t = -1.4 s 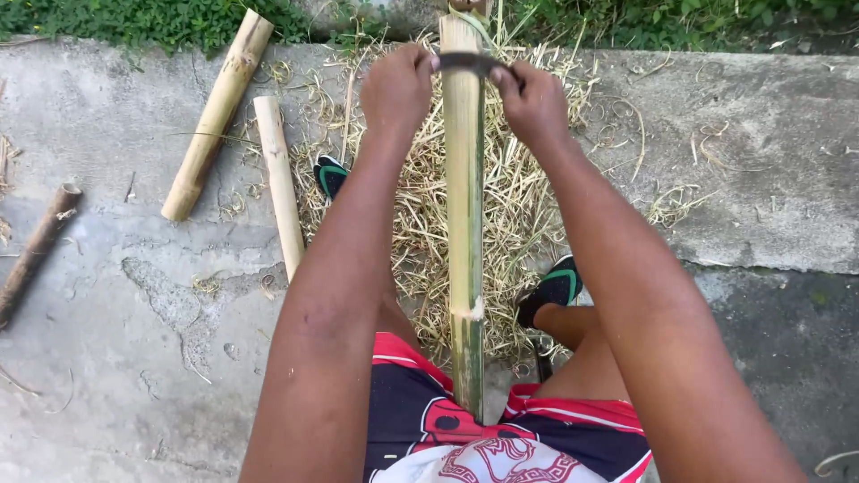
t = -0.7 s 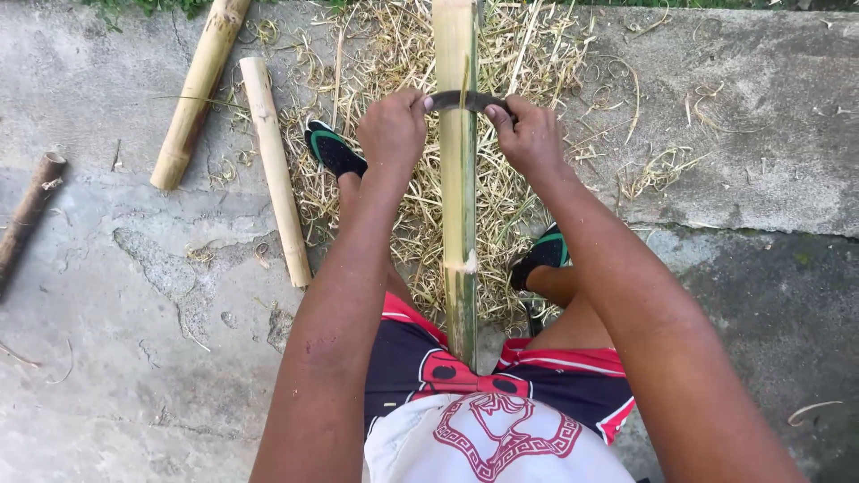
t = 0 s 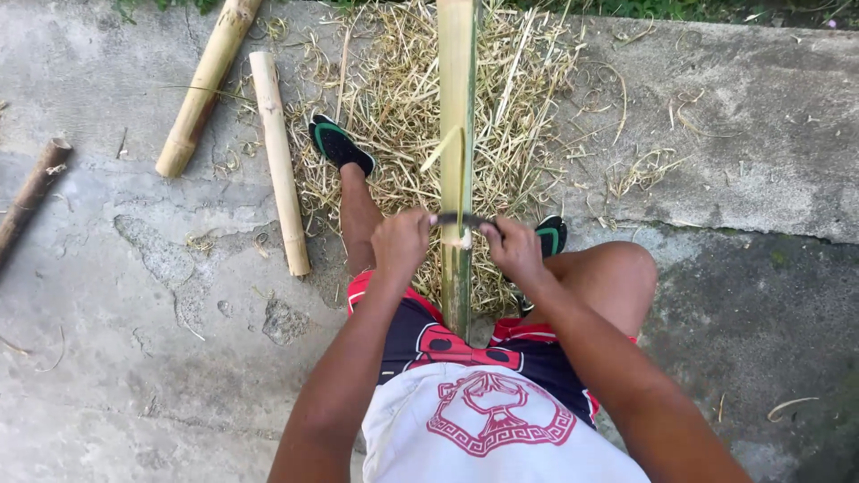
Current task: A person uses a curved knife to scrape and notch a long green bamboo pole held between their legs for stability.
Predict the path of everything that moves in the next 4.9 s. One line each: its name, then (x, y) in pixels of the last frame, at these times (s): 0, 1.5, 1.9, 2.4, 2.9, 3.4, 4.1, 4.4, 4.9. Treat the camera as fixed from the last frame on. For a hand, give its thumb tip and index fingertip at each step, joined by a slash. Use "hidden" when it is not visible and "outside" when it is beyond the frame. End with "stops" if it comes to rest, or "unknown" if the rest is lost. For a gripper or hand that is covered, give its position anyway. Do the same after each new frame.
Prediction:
curved knife with dark handle: (476, 221) (565, 153) (556, 70) outside outside outside outside outside outside
long green partly shaved bamboo pole: (456, 145) (456, 162) (462, 162) (465, 127) stops
left hand: (429, 214)/(428, 219) (474, 198)/(446, 177) (475, 204)/(471, 188) (452, 14)/outside outside outside outside outside outside
right hand: (485, 225)/(497, 238) (572, 174)/(553, 191) (567, 89)/(552, 109) outside/(515, 25) outside outside outside/(512, 0) outside/(509, 3) outside/(518, 4)

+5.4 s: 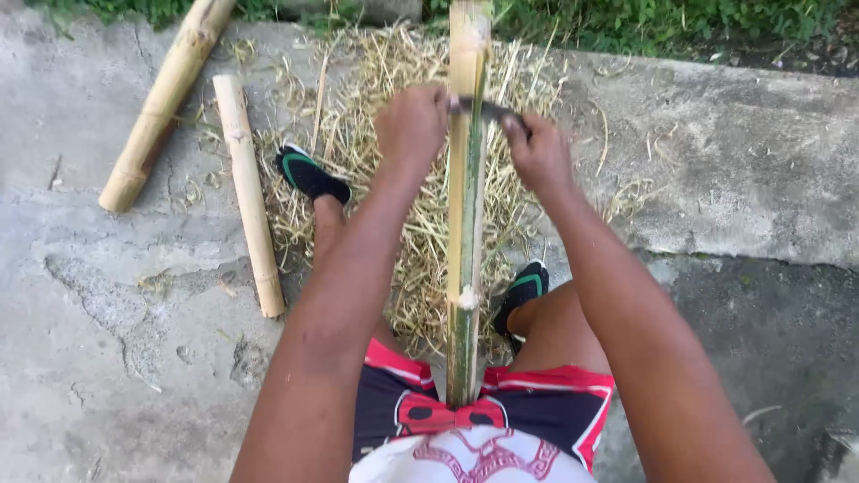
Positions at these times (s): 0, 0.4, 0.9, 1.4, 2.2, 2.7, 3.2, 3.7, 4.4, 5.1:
curved knife with dark handle: (495, 111) (491, 161) (469, 319) (485, 89) (463, 263) (464, 183) (467, 182) (460, 319) (488, 78) (495, 3)
left hand: (448, 93)/(443, 110) (447, 149)/(437, 159) (430, 313)/(424, 315) (433, 86)/(436, 90) (420, 255)/(416, 261) (416, 178)/(417, 187) (423, 174)/(422, 177) (416, 314)/(417, 316) (444, 66)/(436, 82) outside
right hand: (508, 119)/(515, 141) (499, 165)/(512, 180) (482, 313)/(493, 314) (498, 103)/(506, 128) (471, 270)/(484, 277) (476, 190)/(490, 209) (475, 188)/(493, 202) (471, 318)/(491, 326) (500, 88)/(502, 107) (507, 6)/(508, 31)

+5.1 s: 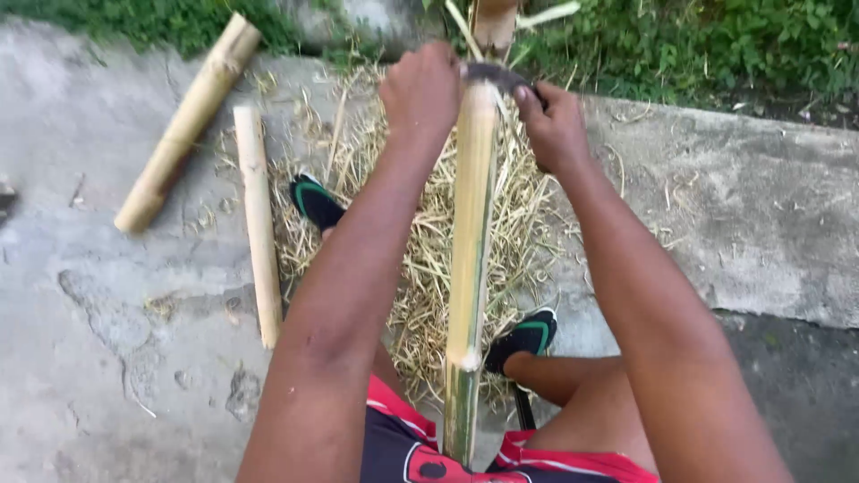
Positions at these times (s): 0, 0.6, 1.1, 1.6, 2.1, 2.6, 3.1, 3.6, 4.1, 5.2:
curved knife with dark handle: (507, 79) (510, 59) (549, 76) (501, 61) (501, 129) (500, 58) (498, 80) (497, 137) (512, 88) (557, 317)
left hand: (451, 56)/(445, 62) (422, 44)/(404, 21) (346, 94)/(348, 101) (452, 43)/(444, 48) (438, 106)/(431, 123) (454, 45)/(445, 51) (445, 78)/(440, 92) (448, 132)/(435, 151) (464, 79)/(452, 84) (424, 328)/(416, 309)
right hand: (519, 83)/(520, 105) (534, 79)/(540, 103) (568, 109)/(559, 128) (513, 72)/(517, 95) (514, 125)/(521, 152) (511, 66)/(531, 90) (508, 89)/(523, 114) (508, 134)/(524, 159) (523, 101)/(529, 122) (559, 336)/(548, 345)

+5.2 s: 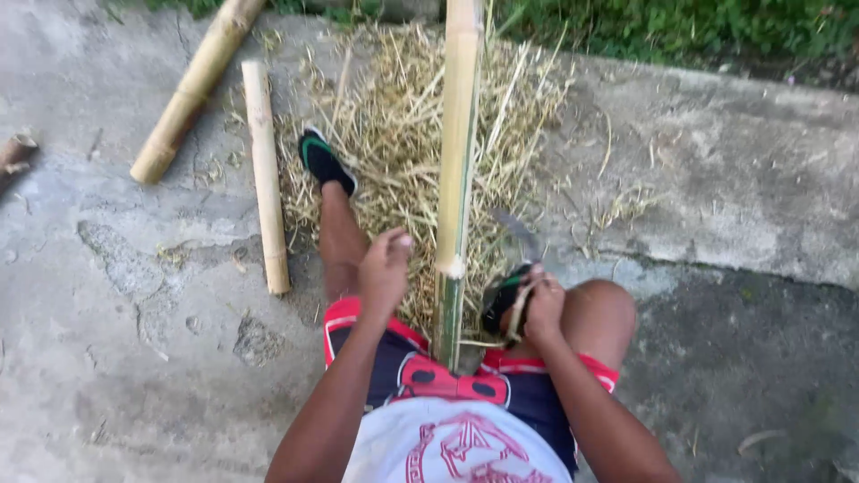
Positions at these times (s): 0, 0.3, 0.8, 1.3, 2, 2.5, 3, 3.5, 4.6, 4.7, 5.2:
curved knife with dark handle: (530, 252) (602, 183) (562, 157) (546, 136) (481, 64) outside (481, 9) outside outside (476, 4) outside
long green partly shaved bamboo pole: (455, 181) (473, 180) (464, 176) (468, 176) (451, 188) stops
left hand: (408, 238)/(402, 227) (497, 217)/(464, 199) (471, 213)/(472, 209) (484, 190)/(479, 190) (432, 53)/(425, 41) outside (441, 8)/(445, 11) (432, 4)/(442, 10) (448, 11)/(455, 19) (441, 17)/(446, 29) (452, 1)/(457, 7)
right hand: (530, 268)/(521, 278) (601, 202)/(580, 214) (564, 175)/(549, 191) (555, 160)/(537, 177) (496, 73)/(510, 97) outside/(506, 23) (488, 22)/(503, 46) (486, 7)/(504, 32) outside/(507, 17) (476, 8)/(501, 29) outside/(510, 8)

